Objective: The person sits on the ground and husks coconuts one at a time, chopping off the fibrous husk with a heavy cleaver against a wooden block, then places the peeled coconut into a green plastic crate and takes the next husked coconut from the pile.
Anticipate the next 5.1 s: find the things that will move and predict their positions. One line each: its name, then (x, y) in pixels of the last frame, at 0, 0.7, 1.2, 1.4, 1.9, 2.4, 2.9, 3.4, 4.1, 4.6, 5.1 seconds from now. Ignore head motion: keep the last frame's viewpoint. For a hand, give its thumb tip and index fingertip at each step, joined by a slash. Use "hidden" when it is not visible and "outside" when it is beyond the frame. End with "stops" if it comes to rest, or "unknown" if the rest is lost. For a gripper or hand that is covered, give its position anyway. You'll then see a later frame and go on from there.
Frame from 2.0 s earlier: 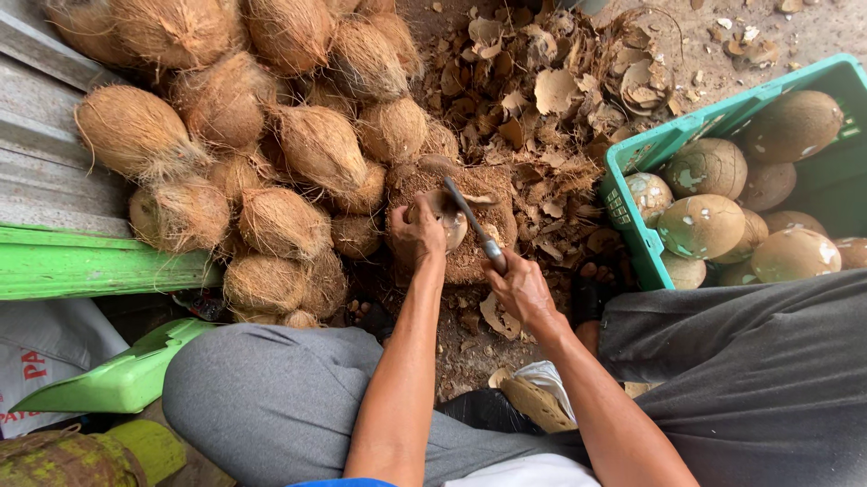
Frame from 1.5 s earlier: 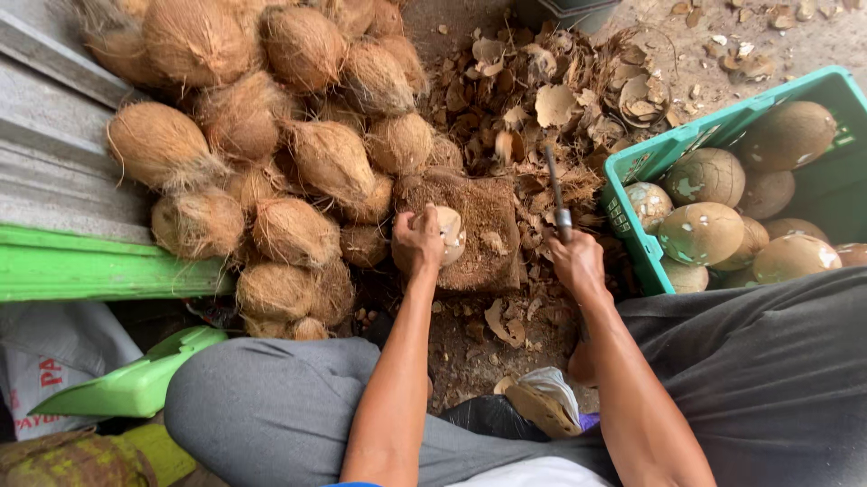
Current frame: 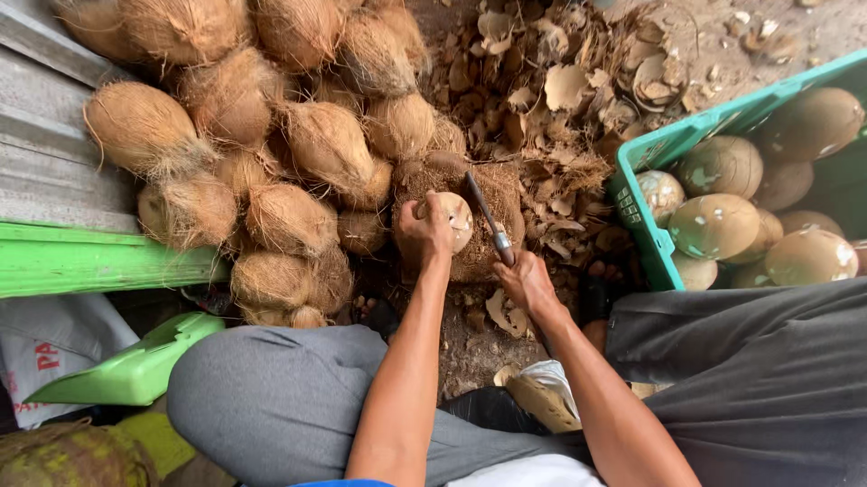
cleaver with wooden handle: (500, 239) (497, 236) (488, 247) (483, 247) (495, 239) (492, 242) (500, 242) (495, 242) (494, 241) (489, 249) (505, 241)
peeled coconut: (443, 222) (432, 230) (430, 222) (432, 224) (425, 227) (430, 229) (432, 229) (439, 231) (434, 229) (435, 227) (429, 231)
left hand: (438, 193)/(431, 209) (443, 221)/(412, 204) (409, 182)/(410, 202) (415, 196)/(404, 210) (396, 202)/(401, 234) (405, 190)/(419, 217) (404, 201)/(418, 221) (415, 203)/(427, 217) (411, 198)/(417, 204) (423, 202)/(428, 208) (410, 204)/(406, 221)
right hand: (497, 264)/(506, 277) (486, 260)/(501, 276) (479, 266)/(483, 275) (480, 263)/(488, 277) (486, 260)/(496, 276) (481, 264)/(498, 284) (481, 258)/(494, 281) (484, 263)/(492, 276) (488, 268)/(504, 274) (481, 268)/(495, 276) (494, 265)/(505, 276)

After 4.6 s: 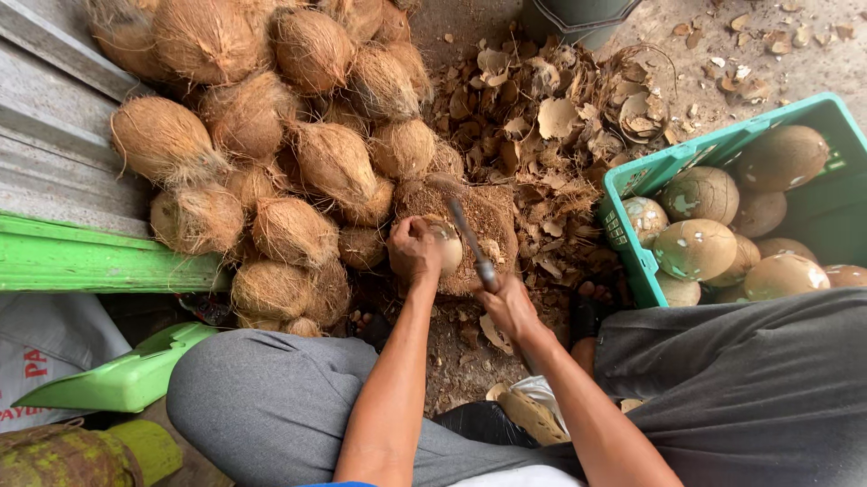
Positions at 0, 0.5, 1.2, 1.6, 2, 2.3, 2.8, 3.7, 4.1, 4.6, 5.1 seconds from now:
cleaver with wooden handle: (484, 268) (499, 261) (580, 234) (496, 258) (489, 267) (497, 264) (497, 271) (498, 259) stops
left hand: (421, 221)/(426, 228) (409, 223)/(404, 240) (433, 211)/(426, 207) (428, 200)/(434, 221) (435, 214)/(438, 218) (438, 214)/(442, 221) (432, 203)/(436, 217) (432, 198)/(430, 218) (427, 203)/(426, 223) (429, 205)/(428, 214) (434, 206)/(433, 215)
right hand: (475, 287)/(489, 294) (489, 285)/(499, 296) (550, 249)/(554, 261) (487, 280)/(492, 294) (481, 278)/(493, 299) (489, 285)/(488, 295) (481, 284)/(491, 298) (482, 273)/(489, 291) stops

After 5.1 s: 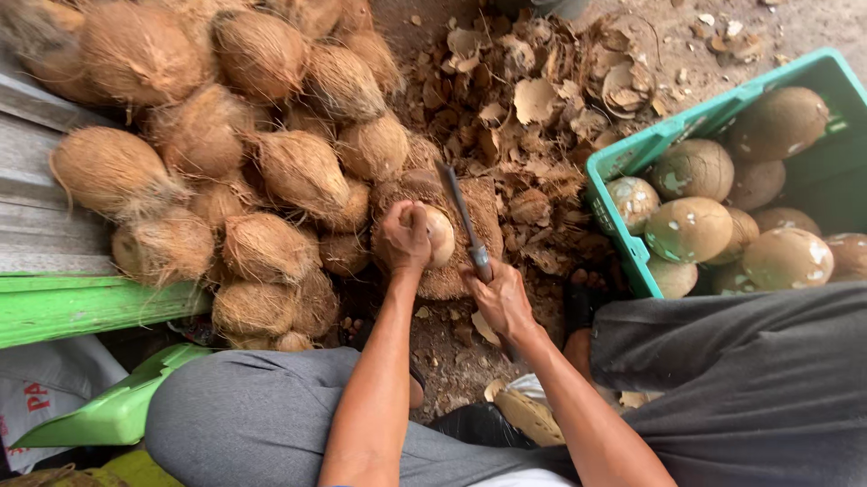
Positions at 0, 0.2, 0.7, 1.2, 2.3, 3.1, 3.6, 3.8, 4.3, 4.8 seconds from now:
cleaver with wooden handle: (480, 256) (480, 258) (478, 252) (471, 248) (501, 228) (401, 247) stops
peeled coconut: (425, 237) (423, 232) (411, 231) (388, 224) (383, 210) (456, 225) (470, 204) (472, 200) (462, 210) (450, 221)
peeled coconut with white spots: hidden hidden hidden hidden hidden outside outside outside outside (127, 410)
left hand: (416, 202)/(417, 211) (410, 201)/(412, 203) (411, 208)/(390, 208) (356, 213)/(376, 213) (345, 203)/(368, 197) (415, 207)/(430, 197) outside outside outside (90, 443)/(88, 397)
right hand: (465, 272)/(477, 290) (468, 274)/(480, 288) (464, 273)/(480, 285) (455, 269)/(472, 282) (493, 245)/(505, 258) (447, 283)/(478, 183) (466, 244)/(494, 171) (471, 243)/(496, 171) (456, 251)/(487, 176) (444, 260)/(472, 188)

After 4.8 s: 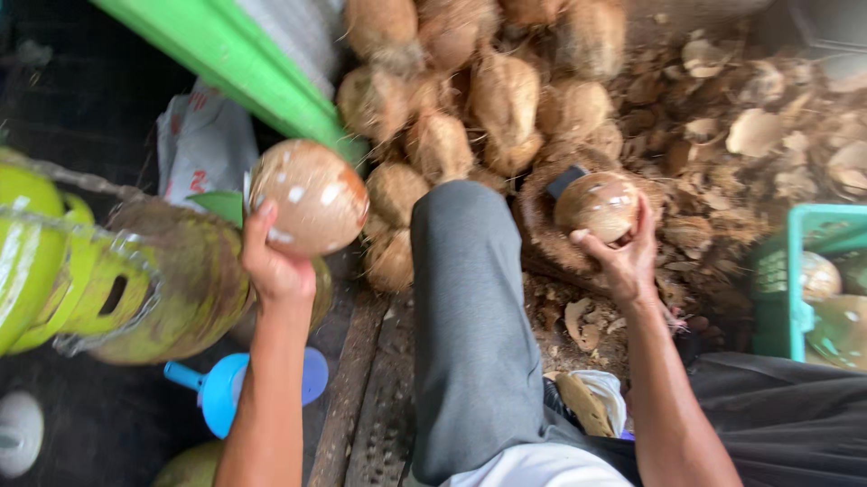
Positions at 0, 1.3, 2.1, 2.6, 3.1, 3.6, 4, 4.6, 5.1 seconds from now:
cleaver with wooden handle: (568, 184) (568, 184) (568, 184) (568, 184) (568, 184) (568, 184) (594, 240) (554, 222) (742, 232)
peeled coconut: (597, 208) (581, 202) (313, 197) (214, 398) (242, 390) (246, 388) (238, 393) stops
peeled coconut with white spots: (308, 198) (854, 267) stops
hairy brown coconut: (390, 261) (390, 261) (390, 261) (390, 261) (390, 261) (390, 261) (390, 261) (401, 257) (407, 255)
left hand: (264, 209)/(269, 181) (639, 149)/(634, 72) (331, 247)/(295, 150) (251, 395)/(188, 383) (269, 401)/(228, 368) (263, 387)/(231, 359) (236, 367)/(220, 364) (333, 224)/(333, 221) (427, 272)/(378, 258)
right hand: (575, 238)/(634, 190) (537, 237)/(612, 181) (655, 210)/(679, 176) (643, 222)/(655, 199) (644, 228)/(656, 207) (615, 249)/(647, 219) (596, 266)/(635, 244) (589, 242)/(582, 266) (787, 272)/(785, 283)

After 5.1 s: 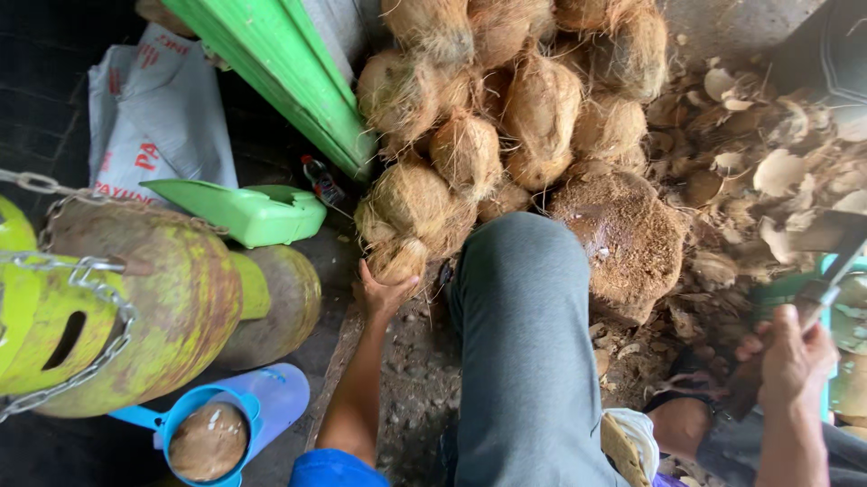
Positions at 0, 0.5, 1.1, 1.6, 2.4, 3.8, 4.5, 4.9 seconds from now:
cleaver with wooden handle: (820, 291) (648, 275) (719, 266) (852, 289) (784, 273) (643, 288) (789, 275) (864, 265)
hairy brown coconut: (397, 260) (377, 278) (343, 190) (598, 156) (572, 220) (569, 218) (579, 223) (583, 224)
left hand: (416, 279)/(360, 259) (398, 291)/(352, 275) (352, 217)/(294, 159) (604, 197)/(579, 117) (560, 170)/(543, 198) (567, 178)/(559, 193) (563, 174)/(554, 192) (573, 177)/(557, 195)
right hand: (784, 307)/(779, 316) (624, 306)/(624, 308) (658, 276)/(660, 284) (719, 287)/(727, 294) (690, 284)/(689, 287) (594, 298)/(593, 310) (694, 258)/(689, 278) (732, 261)/(713, 281)

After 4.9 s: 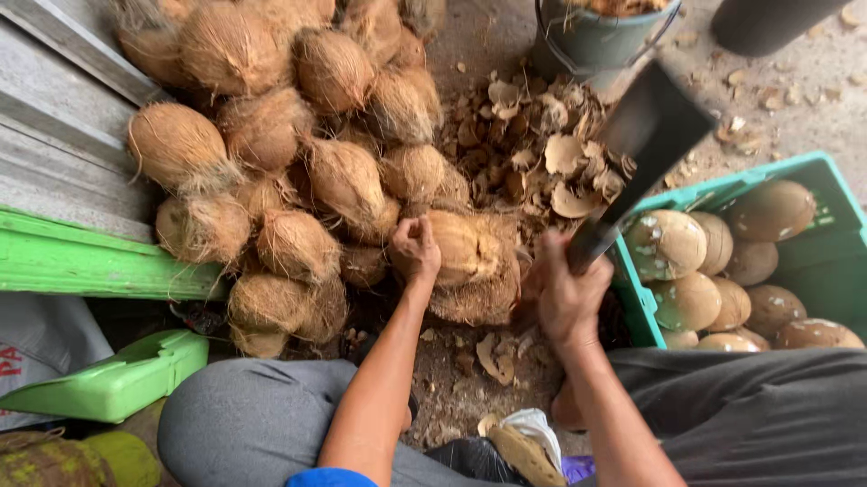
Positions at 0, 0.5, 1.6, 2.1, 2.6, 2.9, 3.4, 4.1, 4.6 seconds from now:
cleaver with wooden handle: (596, 233) (488, 300) (510, 277) (502, 276) (503, 274) (554, 241) (556, 263) (510, 290) (513, 266)
left hand: (426, 214)/(424, 233) (419, 228)/(405, 241) (418, 217)/(411, 229) (419, 217)/(417, 237) (467, 251)/(429, 219) (458, 233)/(418, 218) (439, 226)/(429, 225) (439, 230)/(424, 221) (460, 250)/(435, 228)
right hand: (549, 247)/(544, 269) (483, 321)/(487, 325) (495, 285)/(498, 299) (486, 300)/(505, 319) (499, 302)/(501, 310) (528, 262)/(533, 284) (523, 288)/(524, 301) (494, 309)/(504, 327) (504, 290)/(513, 288)

